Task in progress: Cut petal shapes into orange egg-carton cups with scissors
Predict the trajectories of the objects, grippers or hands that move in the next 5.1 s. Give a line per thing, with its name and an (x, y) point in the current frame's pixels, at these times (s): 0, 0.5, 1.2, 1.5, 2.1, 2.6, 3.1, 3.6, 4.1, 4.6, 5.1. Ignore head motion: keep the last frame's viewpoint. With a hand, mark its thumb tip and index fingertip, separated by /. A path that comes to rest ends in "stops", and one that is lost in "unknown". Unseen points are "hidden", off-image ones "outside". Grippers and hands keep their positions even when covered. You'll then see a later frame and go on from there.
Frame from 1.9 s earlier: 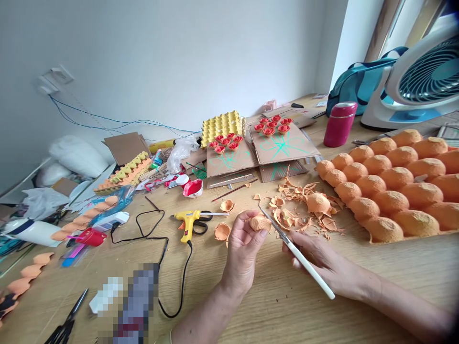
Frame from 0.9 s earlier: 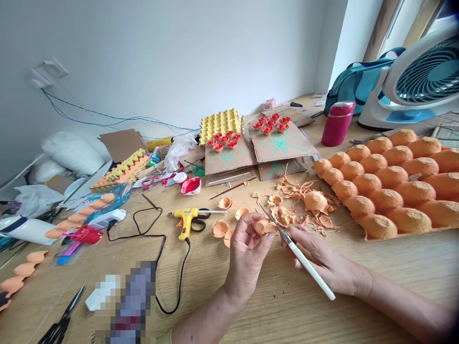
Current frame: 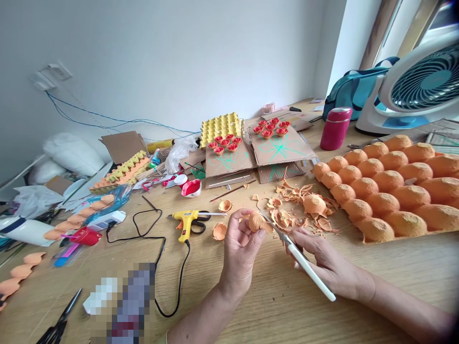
white-handled scissors: (292, 247) (300, 228) (311, 215) (312, 210) (296, 230) (293, 233) (293, 233) (296, 230) (299, 223) (304, 216) (296, 219)
orange egg-carton cup: (258, 224) (271, 230) (286, 237) (226, 203) (219, 231) (214, 252) stops
orange egg-carton cup: (243, 216) (243, 216) (243, 216) (243, 216) (243, 216) (243, 216) (243, 216) (243, 216) (257, 219) (276, 223) (280, 236)
left hand: (264, 229)/(253, 215) (278, 241)/(266, 219) (282, 242)/(281, 241) (226, 215)/(226, 216) (224, 233)/(226, 236) (208, 260)/(211, 266) (231, 253)/(232, 252) (245, 244)/(244, 246) (253, 217)/(251, 218) (270, 224)/(265, 226) (281, 242)/(278, 238)
right hand: (287, 258)/(296, 265) (288, 246)/(289, 242) (294, 237)/(294, 227) (298, 227)/(296, 223) (287, 250)/(289, 247) (286, 253)/(287, 251) (286, 256)/(288, 252) (288, 250)/(292, 248) (289, 241)/(296, 240) (294, 232)/(298, 233) (288, 239)/(293, 238)

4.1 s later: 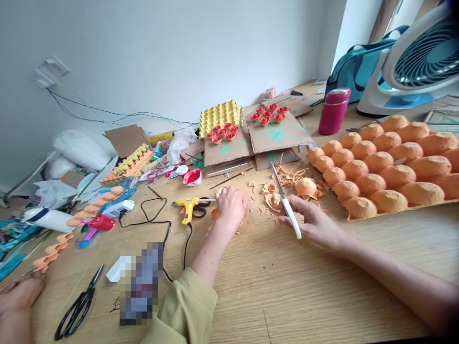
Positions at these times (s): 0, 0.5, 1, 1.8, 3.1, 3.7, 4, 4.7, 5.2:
white-handled scissors: (285, 203) (290, 196) (284, 200) (282, 219) (278, 224) stops
orange egg-carton cup: (249, 202) (264, 204) (268, 216) (253, 211) (257, 211) stops
left hand: (248, 201)/(246, 202) (260, 205)/(257, 207) (269, 220)/(268, 218) (252, 212)/(251, 215) (258, 210)/(254, 212) (263, 214)/(260, 216) stops
right hand: (276, 218)/(284, 218) (280, 210)/(285, 212) (275, 217)/(281, 216) (277, 224)/(286, 231) (277, 230)/(284, 226) (278, 233)/(283, 227) stops

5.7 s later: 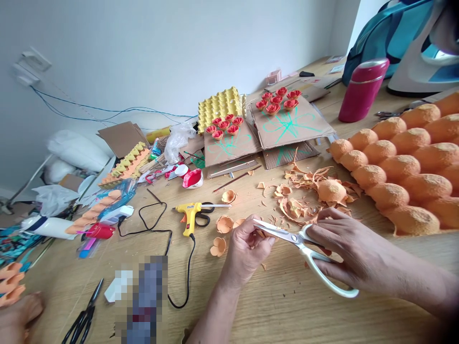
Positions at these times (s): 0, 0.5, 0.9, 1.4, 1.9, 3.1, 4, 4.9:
white-handled scissors: (305, 246) (306, 235) (311, 216) (305, 232) (313, 214) (302, 245) (300, 250) (305, 253)
orange egg-carton cup: (271, 232) (278, 235) (297, 252) (293, 254) (289, 234) (259, 217) (263, 225) (265, 227)
left hand: (275, 236)/(273, 241) (276, 234)/(275, 235) (301, 253)/(289, 255) (299, 247)/(295, 253) (301, 247)/(289, 223) (265, 224)/(251, 207) (274, 231)/(262, 219) (276, 233)/(262, 218)
right hand: (306, 258)/(317, 258) (304, 243)/(320, 250) (307, 244)/(313, 242) (302, 256)/(307, 252) (298, 242)/(303, 232) (294, 255)/(311, 270) (294, 261)/(304, 267) (297, 259)/(307, 266)

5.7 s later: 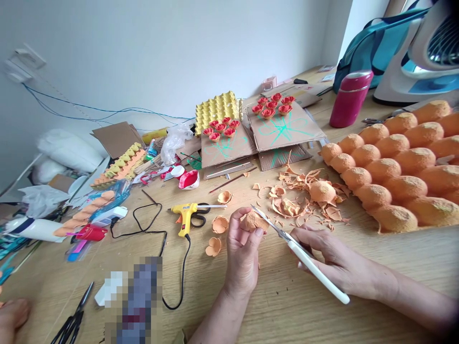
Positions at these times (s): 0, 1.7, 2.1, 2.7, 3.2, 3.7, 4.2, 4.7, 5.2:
white-handled scissors: (296, 247) hidden (305, 236) (296, 236) (293, 236) (299, 236) (295, 235) (292, 237) (291, 241)
orange egg-carton cup: (253, 222) (269, 228) (271, 229) (269, 227) (264, 226) (277, 233) (266, 224) (263, 223) (270, 224)
left hand: (262, 228)/(249, 212) (264, 228)/(264, 210) (266, 230)/(266, 213) (268, 229)/(268, 228) (263, 225)/(263, 222) (272, 230)/(274, 220) (263, 222)/(262, 222) (261, 222)/(260, 222) (268, 224)/(269, 224)

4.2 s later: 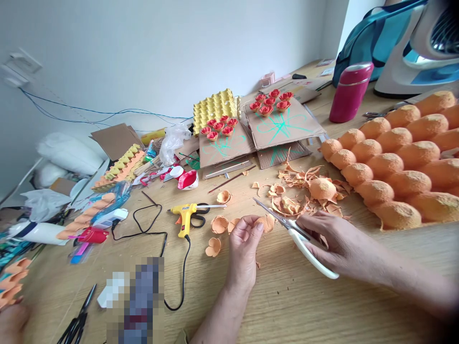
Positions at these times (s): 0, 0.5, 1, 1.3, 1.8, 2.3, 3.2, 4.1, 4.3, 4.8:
white-handled scissors: (296, 234) (292, 236) (292, 240) (292, 240) (294, 242) (294, 242) (294, 244) (296, 217) (298, 215) (300, 212)
orange egg-carton cup: (265, 224) (262, 223) (269, 224) (271, 225) (272, 227) (268, 227) (262, 232) (277, 240) (283, 248) (283, 236)
left hand: (262, 222)/(262, 222) (260, 221)/(259, 222) (267, 224)/(269, 224) (270, 227)/(270, 225) (269, 228)/(269, 226) (269, 228)/(269, 226) (265, 234)/(266, 236) (282, 238)/(272, 231) (290, 247)/(279, 234) (298, 253)/(283, 222)
right hand: (296, 240)/(311, 247) (294, 244)/(305, 244) (293, 251)/(299, 244) (294, 254)/(297, 244) (294, 257)/(304, 252) (295, 257)/(302, 251) (296, 257)/(303, 252) (296, 240)/(298, 239) (291, 240)/(298, 238) (291, 240)/(291, 229)

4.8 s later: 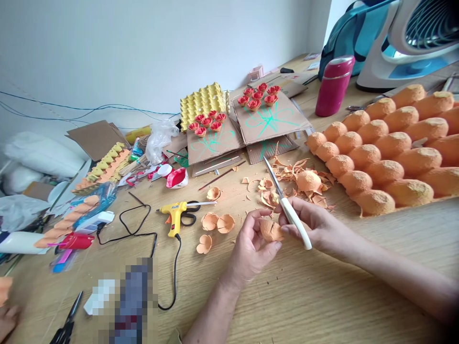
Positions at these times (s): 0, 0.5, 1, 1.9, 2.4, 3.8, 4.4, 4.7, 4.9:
white-handled scissors: (286, 204) (284, 212) (282, 232) (285, 237) (286, 239) (286, 239) (284, 231) (288, 210) (290, 207)
orange egg-carton cup: (270, 229) (259, 221) (245, 216) (250, 224) (251, 225) (245, 220) (249, 220) (264, 225) (272, 231)
left hand: (285, 244)/(271, 215) (268, 229)/(256, 209) (252, 222)/(242, 210) (260, 229)/(251, 222) (261, 230)/(252, 222) (254, 228)/(240, 211) (257, 226)/(246, 206) (273, 235)/(262, 216) (274, 235)/(268, 226)
right hand: (277, 232)/(279, 222) (276, 230)/(287, 231) (276, 243)/(289, 246) (280, 253)/(287, 247) (282, 254)/(289, 248) (282, 252)/(291, 252) (279, 238)/(290, 243) (279, 235)/(282, 227) (280, 238)/(283, 227)

